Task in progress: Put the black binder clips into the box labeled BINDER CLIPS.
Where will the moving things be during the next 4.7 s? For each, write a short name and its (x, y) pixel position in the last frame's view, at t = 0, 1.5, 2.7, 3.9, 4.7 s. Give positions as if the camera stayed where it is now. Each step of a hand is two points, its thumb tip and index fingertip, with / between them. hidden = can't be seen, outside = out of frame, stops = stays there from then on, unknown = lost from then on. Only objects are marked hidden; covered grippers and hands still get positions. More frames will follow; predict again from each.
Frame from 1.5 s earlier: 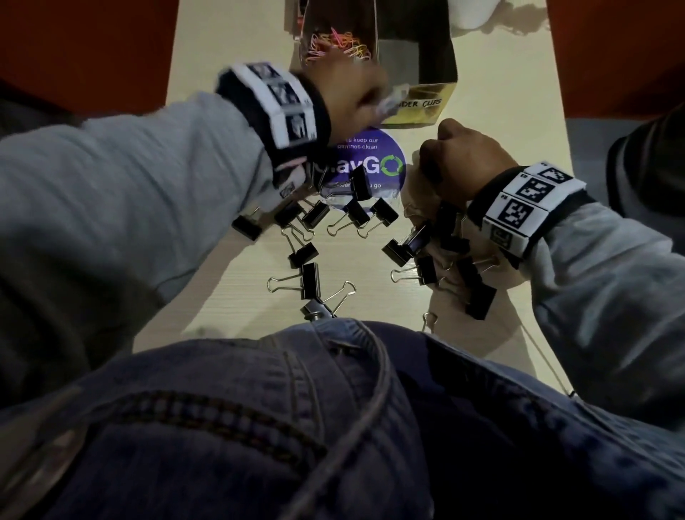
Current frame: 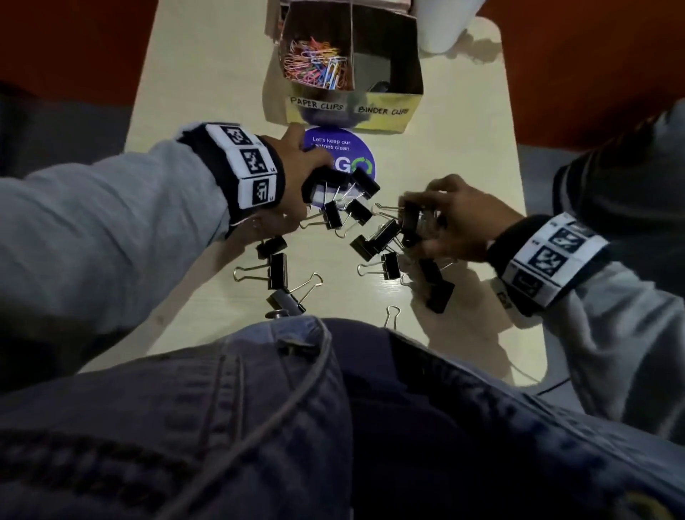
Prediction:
black binder clip: (271, 247) (271, 247) (260, 185) hidden hidden
black binder clip: (285, 303) (285, 303) (309, 266) hidden hidden
black binder clip: (410, 218) (415, 184) hidden hidden hidden
left hand: (300, 211)/(321, 165) (394, 59)/(412, 28) (317, 284)/(328, 213) (411, 47)/(403, 41) (320, 191)/(327, 141)
right hand: (412, 247)/(409, 192) (400, 191)/(398, 167) (426, 309)/(407, 229) (353, 195)/(355, 181) (414, 89)/(403, 75)

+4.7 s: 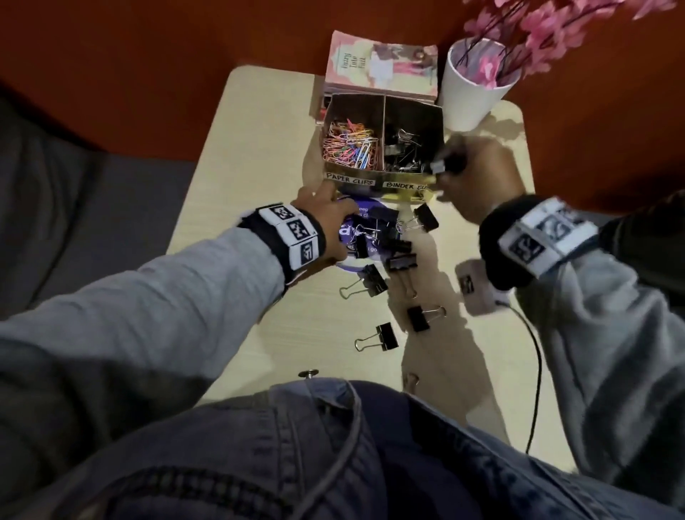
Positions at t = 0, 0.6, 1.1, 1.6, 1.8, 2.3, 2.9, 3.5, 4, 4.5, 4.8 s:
black binder clip: (420, 318) (420, 318) (420, 318) (420, 318) (420, 318) (420, 318) (420, 318) (420, 318) (420, 318) (409, 325) (369, 291)
black binder clip: (401, 262) (401, 262) (414, 251) (427, 240) (432, 236) (419, 235) hidden hidden (461, 202) (431, 126) hidden
left hand: (347, 254)/(356, 209) (352, 251)/(347, 234) (369, 163)/(367, 174) (400, 159)/(401, 134) (372, 270)/(383, 206) (370, 280)/(390, 234) (379, 257)/(378, 242) (438, 129)/(439, 102) (360, 307)/(369, 273) (392, 330)/(422, 311) (362, 307)/(377, 287)
right hand: (438, 172)/(428, 161) (410, 228)/(410, 197) (398, 262)/(377, 222) (412, 243)/(409, 232) (442, 214)/(433, 211) (402, 127)/(398, 113) (421, 263)/(417, 247) (414, 266)/(409, 261) (454, 202)/(448, 194) (428, 139)/(427, 112) (433, 381)/(413, 346)

